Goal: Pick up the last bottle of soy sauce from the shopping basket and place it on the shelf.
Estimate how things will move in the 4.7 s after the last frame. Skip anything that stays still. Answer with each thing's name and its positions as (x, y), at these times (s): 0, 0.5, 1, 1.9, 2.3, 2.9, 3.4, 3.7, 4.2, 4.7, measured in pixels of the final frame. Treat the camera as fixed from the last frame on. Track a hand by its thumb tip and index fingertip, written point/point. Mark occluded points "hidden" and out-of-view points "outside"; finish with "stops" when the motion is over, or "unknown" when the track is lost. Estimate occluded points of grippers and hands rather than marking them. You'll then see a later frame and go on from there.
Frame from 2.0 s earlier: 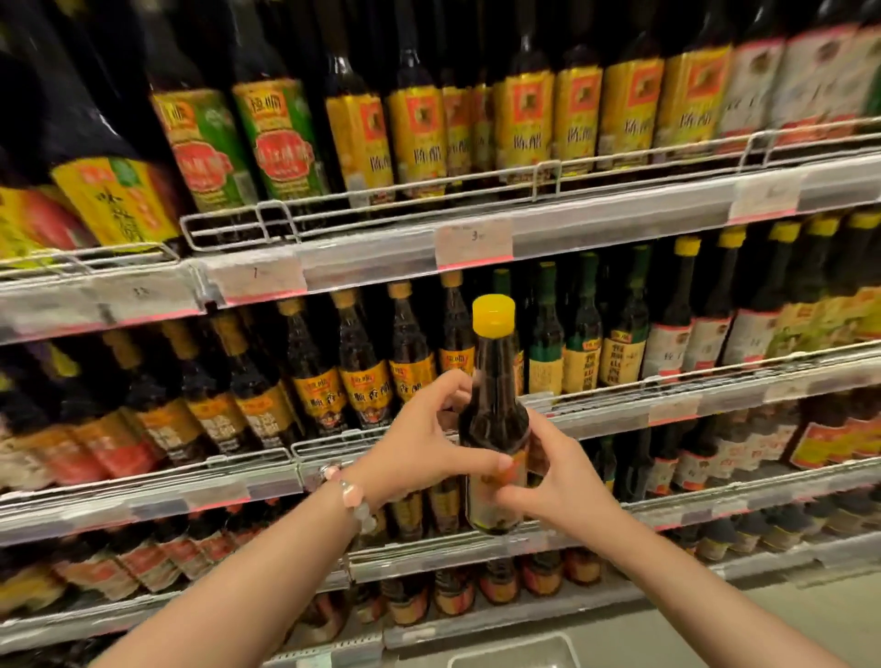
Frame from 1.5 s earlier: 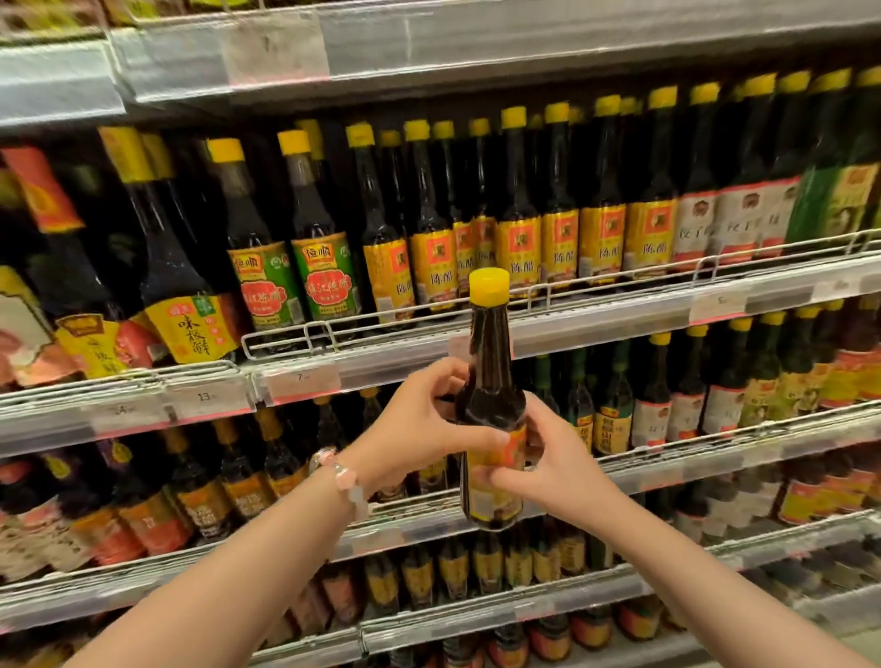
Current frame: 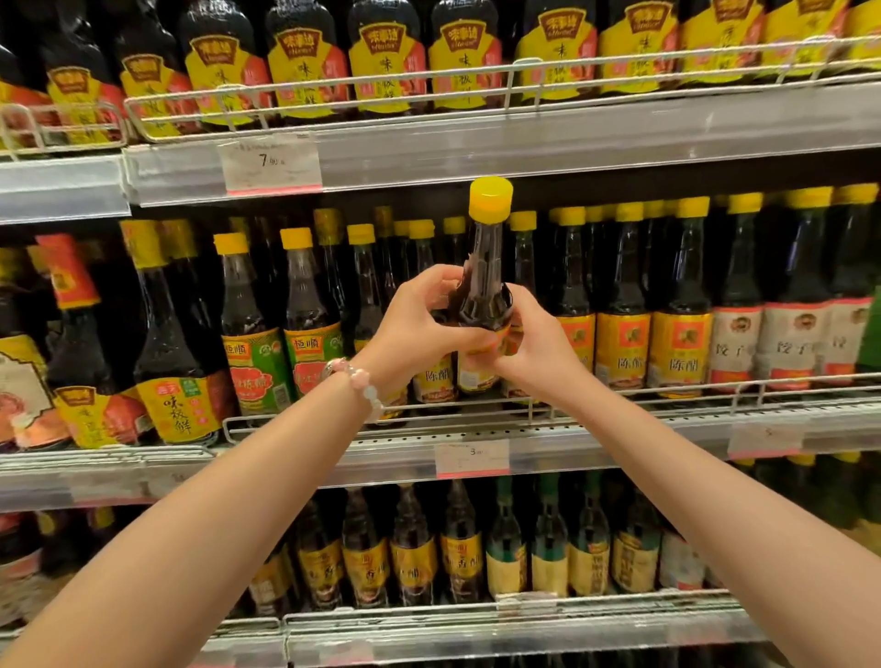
dark bottle with yellow cap and yellow-orange label: (483, 298) (482, 308) (483, 320) (477, 320) stops
left hand: (499, 333)/(482, 279) (496, 337)/(466, 291) (496, 342)/(479, 312) (486, 330)/(454, 288) (482, 326)/(457, 292) (444, 289)/(432, 260) (434, 279)/(395, 221) (427, 269)/(387, 224) stops
right hand: (462, 353)/(477, 288) (464, 364)/(493, 298) (465, 371)/(500, 299) (470, 355)/(496, 288) (471, 354)/(496, 292) (486, 303)/(499, 265) (462, 278)/(492, 238) (459, 278)/(476, 252) (456, 277)/(479, 256) (456, 275)/(488, 249)

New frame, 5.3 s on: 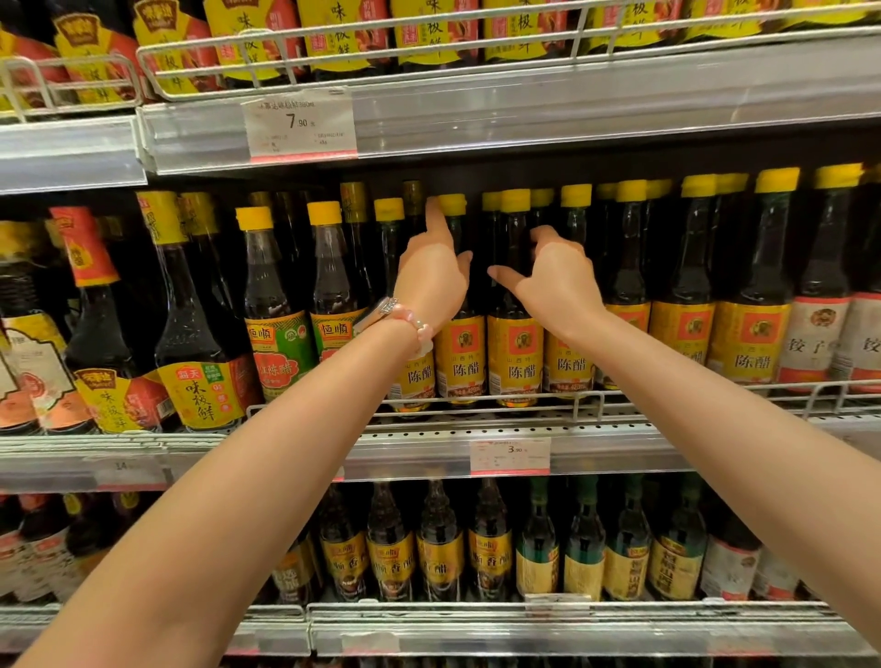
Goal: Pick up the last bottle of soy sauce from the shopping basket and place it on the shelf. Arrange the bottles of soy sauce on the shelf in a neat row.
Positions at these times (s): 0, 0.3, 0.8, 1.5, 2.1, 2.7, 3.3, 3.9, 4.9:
left hand: (463, 253)/(423, 199) (438, 243)/(426, 211) (418, 256)/(382, 179) (415, 264)/(383, 187) (408, 264)/(375, 185) (406, 267)/(386, 250) (247, 416)/(235, 446) outside outside
right hand: (493, 262)/(531, 226) (495, 249)/(535, 195) (447, 238)/(441, 178) (443, 236)/(449, 183) (444, 233)/(448, 174) (450, 274)/(453, 241) (295, 436)/(299, 423) outside outside/(2, 534)

